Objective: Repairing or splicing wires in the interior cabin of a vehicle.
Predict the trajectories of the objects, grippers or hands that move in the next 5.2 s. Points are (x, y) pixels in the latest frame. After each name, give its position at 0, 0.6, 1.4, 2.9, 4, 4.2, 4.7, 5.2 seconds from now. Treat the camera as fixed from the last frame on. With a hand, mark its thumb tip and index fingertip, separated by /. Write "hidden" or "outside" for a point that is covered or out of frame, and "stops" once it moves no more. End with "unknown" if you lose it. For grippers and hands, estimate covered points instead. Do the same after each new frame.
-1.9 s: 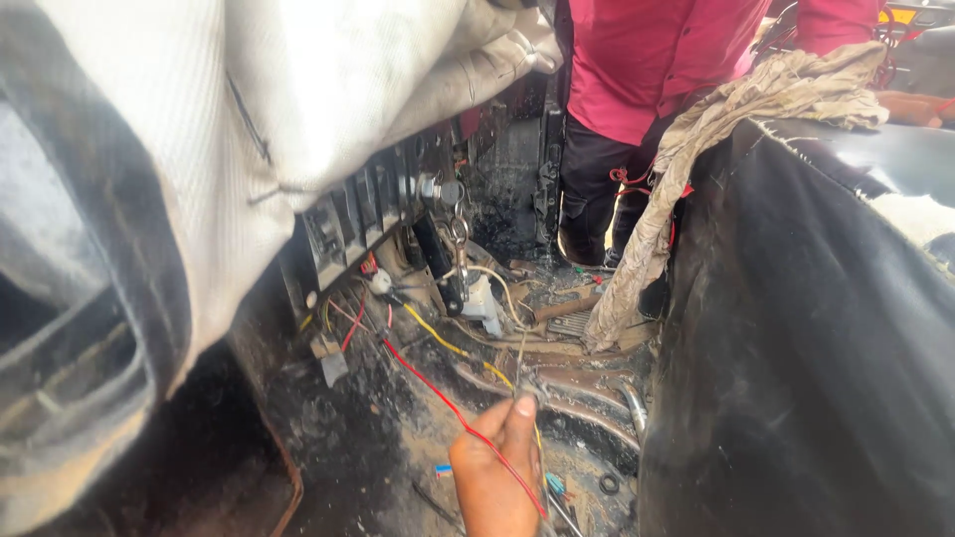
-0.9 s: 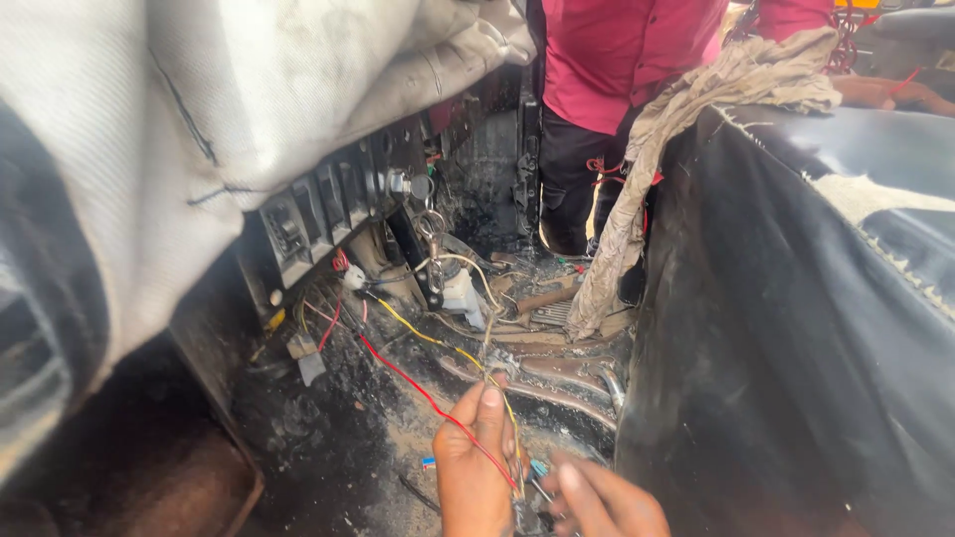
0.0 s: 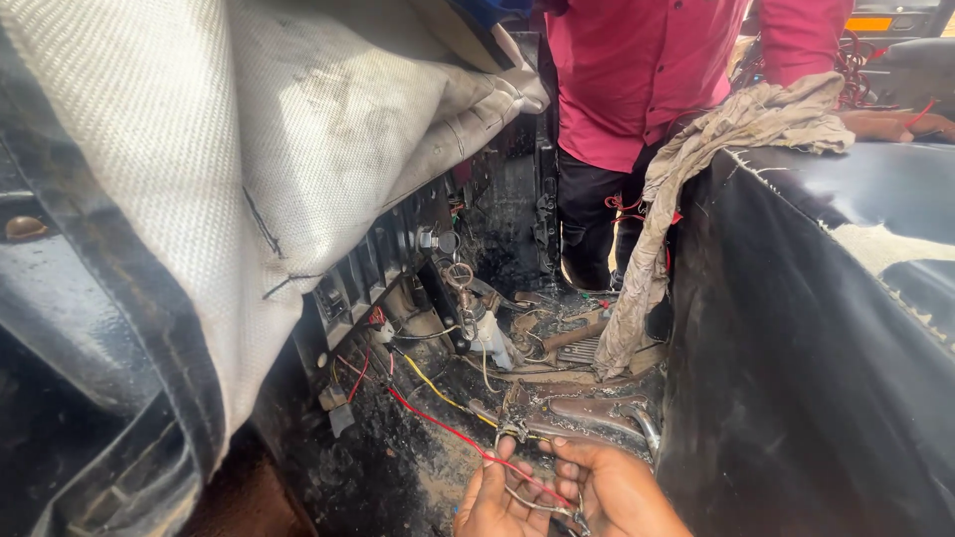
red wire: (460, 436) (441, 447) (442, 450) (450, 441) (438, 444) (440, 447) (446, 447) (446, 456)
yellow wire: (489, 421) (489, 420) (518, 378) (495, 387) (482, 404) (479, 408) (494, 393) (498, 404)
dirty beige wire: (492, 391) (496, 404) (501, 399) (507, 400) (487, 400) (476, 399) (500, 411) (486, 411)
left hand: (482, 457)/(507, 445) (473, 449)/(508, 446) (470, 448)/(504, 447) (497, 441)/(507, 456) (483, 457)/(508, 477) (493, 465)/(507, 484) (478, 469)/(468, 464) (458, 474)/(463, 457)
right hand: (560, 451)/(544, 451) (539, 428)/(529, 442) (573, 352)/(568, 352) (528, 413)/(515, 401) (523, 442)/(518, 437) (521, 455)/(516, 445) (528, 444)/(520, 431) (550, 431)/(546, 415)

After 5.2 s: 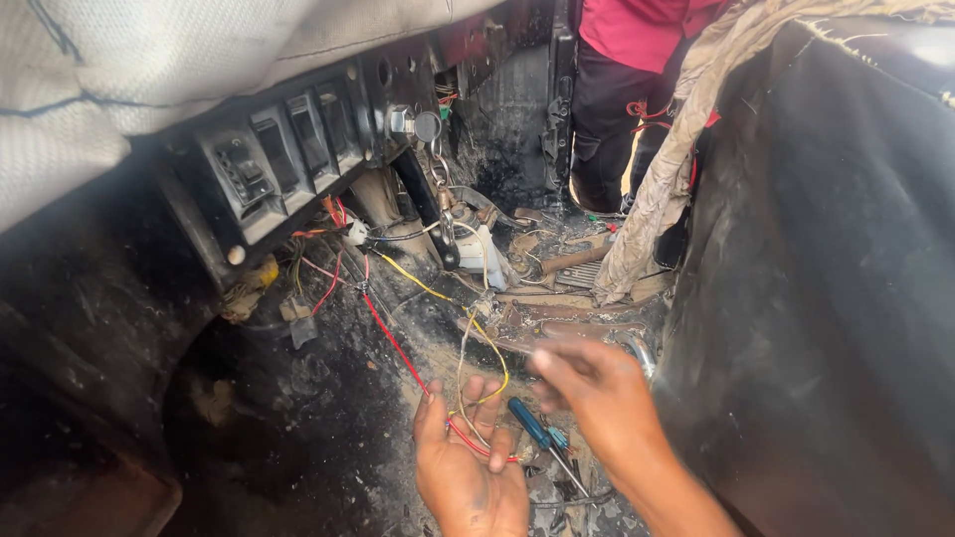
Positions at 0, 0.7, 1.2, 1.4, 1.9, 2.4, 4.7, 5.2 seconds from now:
red wire: (418, 379) (438, 373) (439, 366) (427, 364) (411, 365) (384, 368) (414, 376) (408, 374)
yellow wire: (480, 328) (492, 313) (492, 318) (490, 321) (468, 320) (475, 336) (510, 260) (496, 289)
dirty beige wire: (466, 336) (480, 328) (462, 326) (472, 326) (450, 312) (453, 331) (462, 323) (460, 327)
left hand: (428, 399)/(438, 381) (467, 377)/(463, 367) (462, 379)/(480, 366) (462, 377)/(481, 372) (470, 386)/(473, 384) (428, 412)/(429, 415) (469, 397)/(462, 413) unknown
right hand: (534, 361)/(532, 344) (544, 479)/(545, 450) (550, 492)/(566, 489) (551, 488)/(553, 472) (488, 347)/(502, 335) (507, 363)/(505, 336) (536, 230)/(515, 248) (548, 281)/(514, 287)

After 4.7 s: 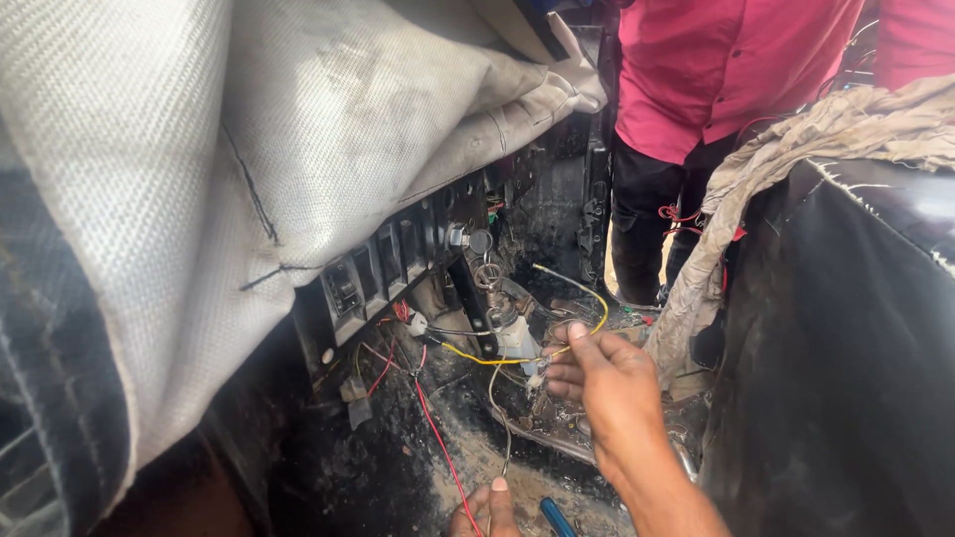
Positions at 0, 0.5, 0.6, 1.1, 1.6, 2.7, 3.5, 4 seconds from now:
yellow wire: (552, 354) (535, 377) (535, 377) (530, 400) (519, 411) (540, 373) (526, 412) (514, 411)
dirty beige wire: (494, 403) (492, 407) (492, 408) (491, 413) (509, 419) (505, 406) (503, 415) (498, 404)
right hand: (577, 327)/(556, 342) (585, 374)/(551, 376) (585, 377)/(551, 374) (569, 436)/(564, 397) (585, 475)/(590, 463) (647, 408)/(646, 404) outside outside/(555, 536)

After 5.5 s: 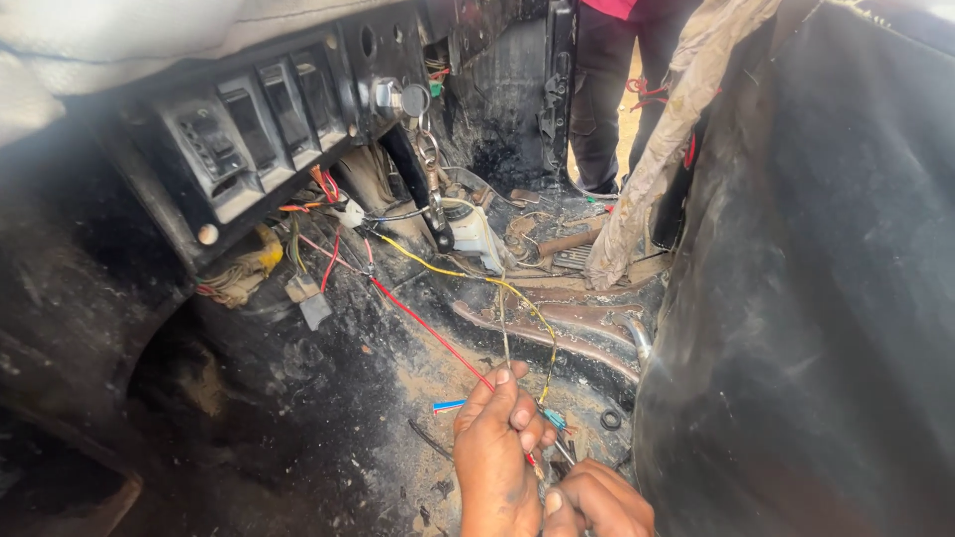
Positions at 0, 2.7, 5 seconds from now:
red wire: (445, 345) (372, 336) (372, 336)
yellow wire: (510, 289) (425, 311) (425, 311)
dirty beige wire: (503, 310) (425, 315) (425, 315)
left hand: (504, 374)/(525, 369) (608, 434)/(610, 426) (630, 411)/(627, 408)
right hand: (558, 488)/(564, 502) outside unknown

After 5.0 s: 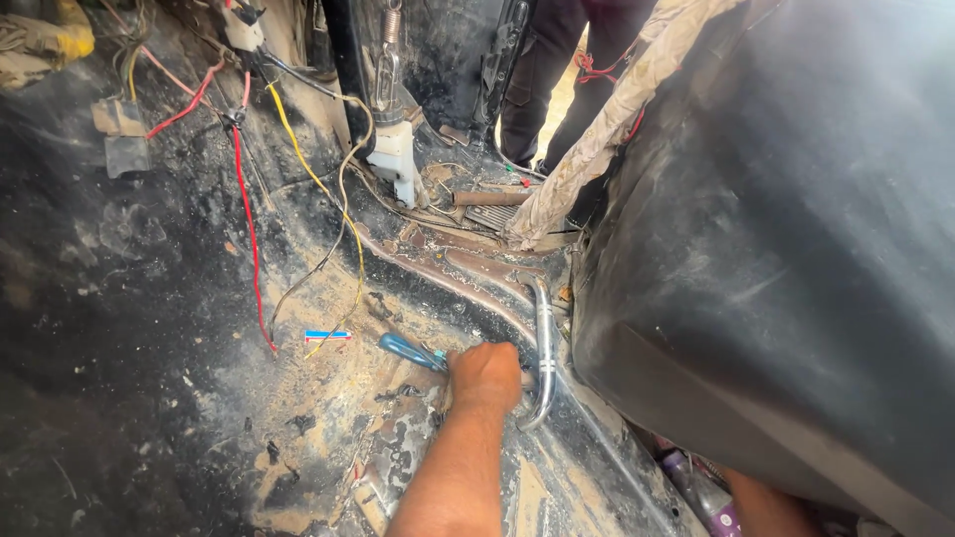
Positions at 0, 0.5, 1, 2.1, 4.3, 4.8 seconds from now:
black sheathed cable: hidden hidden hidden hidden outside (682, 517)
left hand: (507, 387)/(505, 384) (509, 387)/(503, 383) (501, 380)/(487, 373) (657, 426)/(655, 441) unknown

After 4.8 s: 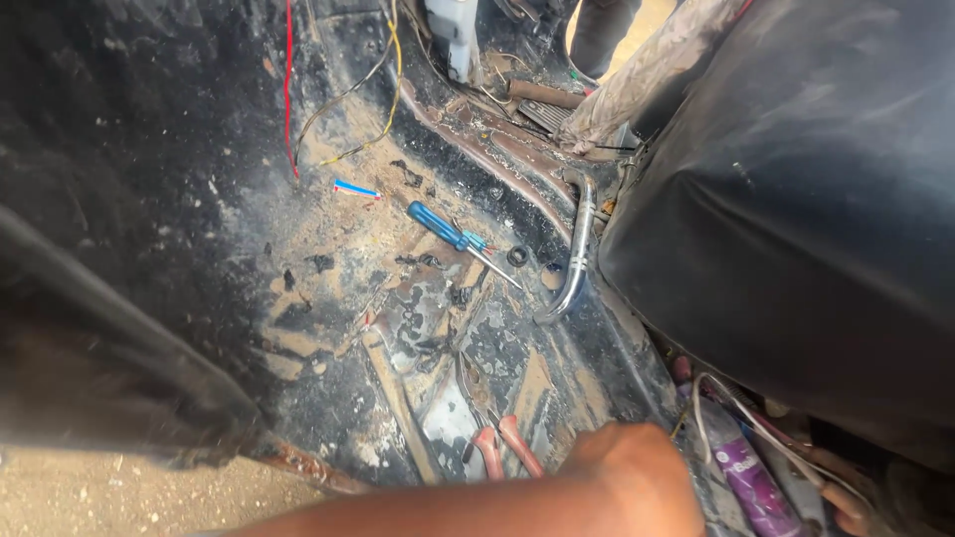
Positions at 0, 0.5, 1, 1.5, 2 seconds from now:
black sheathed cable: (675, 430) (609, 367) (485, 315) (463, 345) (494, 355)
left hand: (688, 530)/(638, 495) (632, 423)/(618, 426) (596, 317)/(594, 315) (598, 404)/(598, 380) (618, 432)/(596, 420)

